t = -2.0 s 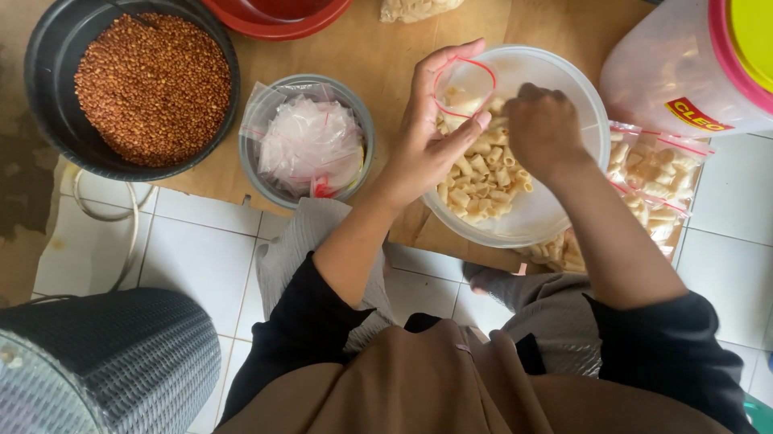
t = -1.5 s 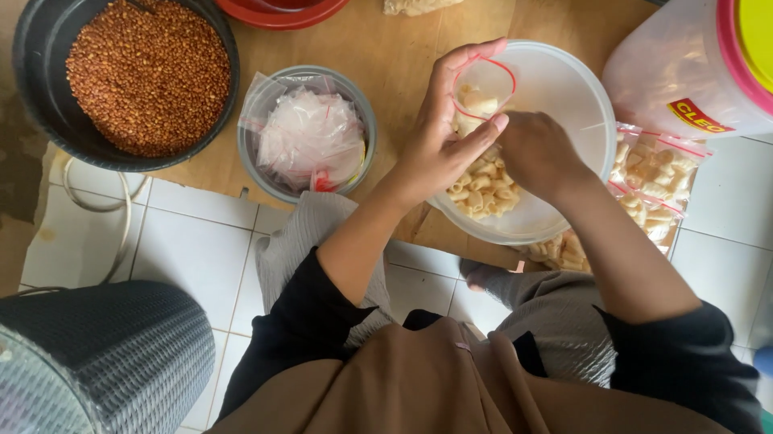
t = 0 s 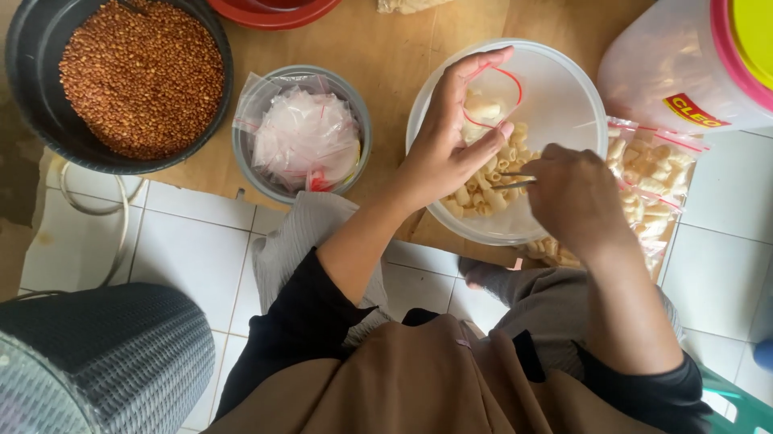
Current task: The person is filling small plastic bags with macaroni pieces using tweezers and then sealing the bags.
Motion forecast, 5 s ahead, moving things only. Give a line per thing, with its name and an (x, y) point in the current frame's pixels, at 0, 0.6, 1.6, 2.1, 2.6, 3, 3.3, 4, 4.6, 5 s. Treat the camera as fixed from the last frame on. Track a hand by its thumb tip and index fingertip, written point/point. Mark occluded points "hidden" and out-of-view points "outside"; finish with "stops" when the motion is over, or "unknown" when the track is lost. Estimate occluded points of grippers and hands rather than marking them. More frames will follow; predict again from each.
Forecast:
metal tweezers: (517, 181) (586, 134) (568, 141) (652, 140) (507, 160) (567, 134) (663, 125) (592, 167) (597, 167) (659, 142)
small clear zip bag with red seal: (488, 106) (496, 112) (517, 135) (501, 121) (479, 111) (477, 130) (494, 152) (529, 158) (525, 152) (508, 124)
left hand: (507, 122)/(499, 59) (513, 132)/(509, 68) (528, 149)/(535, 100) (512, 134)/(514, 87) (479, 98)/(489, 55) (470, 87)/(507, 69) (514, 142)/(534, 122) (521, 176)/(552, 136) (524, 164)/(547, 120) (518, 135)/(525, 88)
right hand: (544, 182)/(521, 171) (609, 145)/(608, 120) (585, 159)/(588, 133) (693, 166)/(704, 134) (539, 170)/(537, 173) (585, 138)/(586, 125) (693, 137)/(701, 115) (607, 177)/(609, 159) (627, 181)/(628, 164) (690, 162)/(698, 139)

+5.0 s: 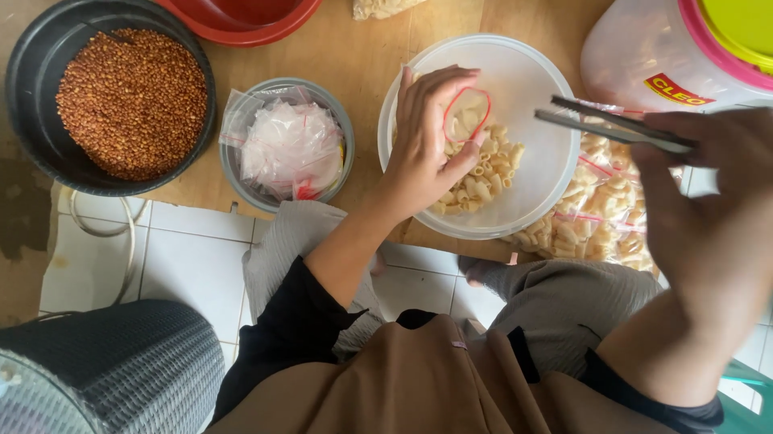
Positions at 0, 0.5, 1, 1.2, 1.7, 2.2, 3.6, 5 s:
metal tweezers: (616, 127) (487, 168) (636, 127) (567, 149) (622, 117) (498, 141) (533, 142) (493, 156)
left hand: (479, 131)/(475, 84) (480, 127)/(474, 78) (481, 133)/(476, 83) (487, 140)/(484, 90) (479, 132)/(469, 78) (477, 126)/(464, 76) (486, 148)/(487, 96) (473, 134)/(464, 81)
right hand: (648, 144)/(653, 120) (523, 168)/(512, 177) (664, 141)/(673, 119) (590, 159)/(603, 143) (654, 137)/(664, 116) (530, 145)/(521, 149) (559, 147)/(554, 130) (510, 161)/(492, 150)

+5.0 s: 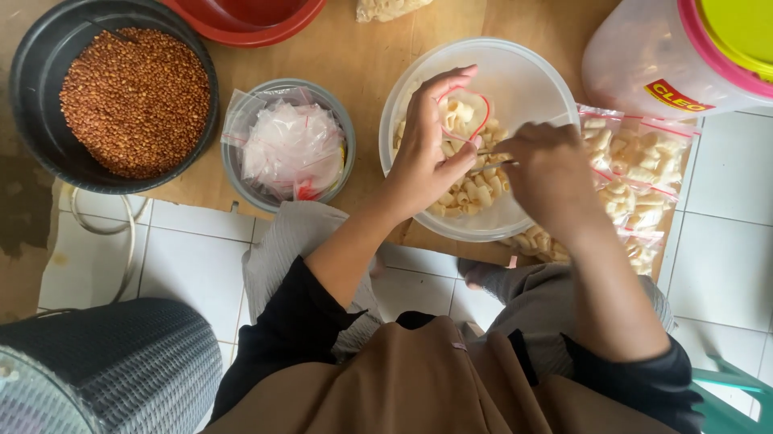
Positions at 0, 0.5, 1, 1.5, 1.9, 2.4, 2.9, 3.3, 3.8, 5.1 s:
metal tweezers: (495, 159) (486, 161) (478, 164) (500, 165) (628, 169) (533, 188) stops
small clear zip bag with red seal: (461, 119) (454, 138) (435, 125) (434, 153) (445, 161) (464, 172) (485, 161) (497, 164) (474, 165) (495, 146)
left hand: (475, 137)/(467, 84) (438, 135)/(466, 88) (405, 122)/(431, 71) (411, 119)/(458, 91) (420, 124)/(466, 109) (448, 138)/(496, 127) (487, 125)/(492, 117) (489, 140)/(491, 128) (479, 137)/(485, 127) (470, 128)/(469, 125)
right hand: (512, 164)/(494, 153) (500, 159)/(499, 171) (498, 160)/(470, 162) (511, 162)/(497, 158) (668, 175)/(638, 145) (496, 167)/(498, 150) (508, 128)/(511, 133) (506, 130)/(507, 132) (494, 143)/(496, 134) (533, 130)/(543, 125)

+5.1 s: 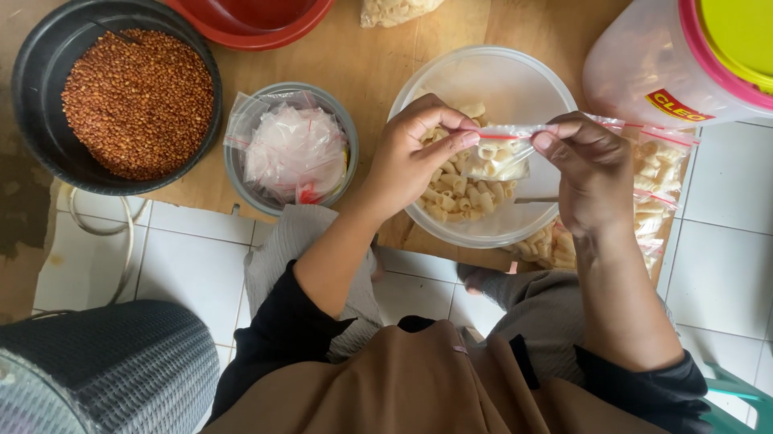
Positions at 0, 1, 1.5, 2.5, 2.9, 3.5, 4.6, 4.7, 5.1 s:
small clear zip bag with red seal: (499, 154) (497, 184) (561, 277) (714, 324) (750, 292) (736, 234) (648, 143) (642, 144) (607, 142)
left hand: (476, 137)/(474, 133) (498, 173)/(497, 166) (571, 272)/(570, 267) (724, 312)/(719, 305) (772, 273)/outside (720, 206)/(726, 186) (561, 225)/(551, 210) (557, 231)/(545, 215) (558, 250)/(548, 235)
right hand: (537, 139)/(547, 133) (510, 174)/(521, 169) (569, 265)/(584, 255) (721, 295)/(722, 292) (766, 255)/(763, 253) (749, 255)/(741, 237) (636, 152)/(657, 151) (620, 152)/(636, 156) (623, 150)/(635, 149)

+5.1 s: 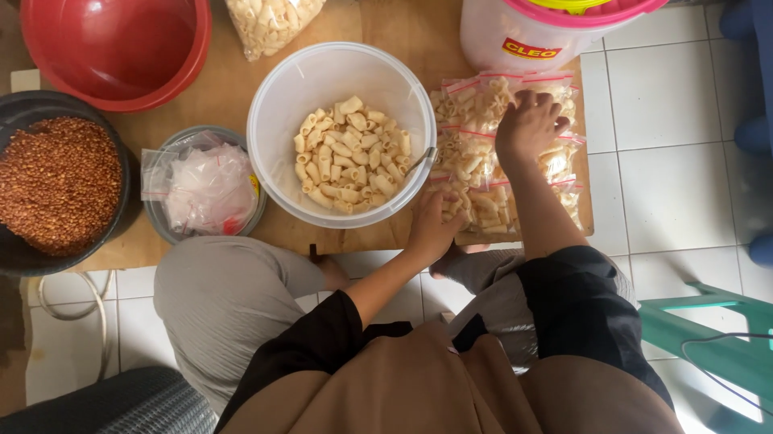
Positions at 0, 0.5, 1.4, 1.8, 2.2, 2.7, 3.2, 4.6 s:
small clear zip bag with red seal: hidden hidden hidden hidden (202, 205) (234, 146) (347, 97) (316, 130)
left hand: (464, 215)/(454, 204) (409, 293)/(407, 297) (240, 235)/(243, 226) (227, 210)/(231, 219) (181, 194)/(179, 193) (254, 153)/(238, 159) (291, 116)/(280, 106) (320, 138)/(298, 123)
right hand: (511, 106)/(520, 101) (388, 143)/(391, 127) (357, 123)/(350, 119) (357, 117)/(350, 114) (349, 117)/(343, 113) (276, 190)/(290, 149) (364, 104)/(368, 88) (345, 122)/(348, 117)

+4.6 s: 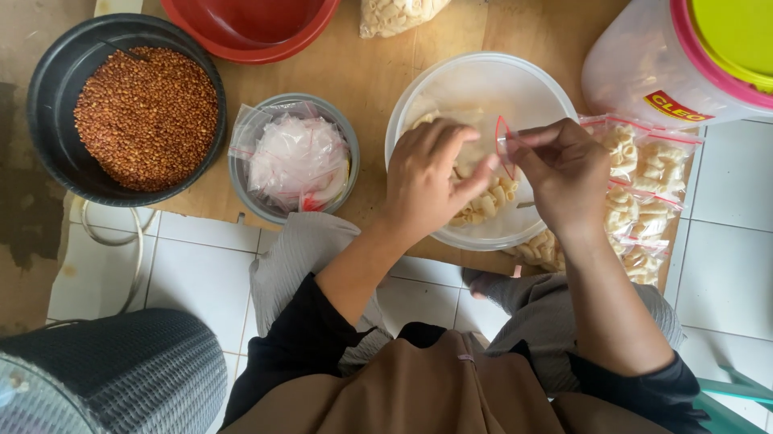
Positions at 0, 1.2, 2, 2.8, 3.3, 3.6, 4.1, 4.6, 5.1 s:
metal tweezers: (527, 205) (602, 216) (509, 158) (524, 140) (502, 141) (598, 107) (542, 157) (533, 165) (541, 172)
small clear zip bag with red seal: (486, 147) (436, 146) (441, 146) (448, 123) (442, 119) (460, 134) (484, 149) (495, 162) (497, 162)
left hand: (496, 159)/(479, 138) (433, 110)/(453, 83) (440, 120)/(456, 90) (473, 138)/(452, 80) (469, 139)/(446, 75) (491, 155)/(459, 83) (510, 166)/(485, 106) (514, 176)/(502, 128) (510, 177)/(503, 134)
right hand: (512, 145)/(518, 141) (620, 229)/(622, 203) (520, 158)/(526, 151) (527, 145)/(536, 129) (495, 143)/(509, 148) (645, 116)/(658, 106) (551, 162)/(564, 150) (539, 166)/(553, 162) (550, 172)/(564, 170)

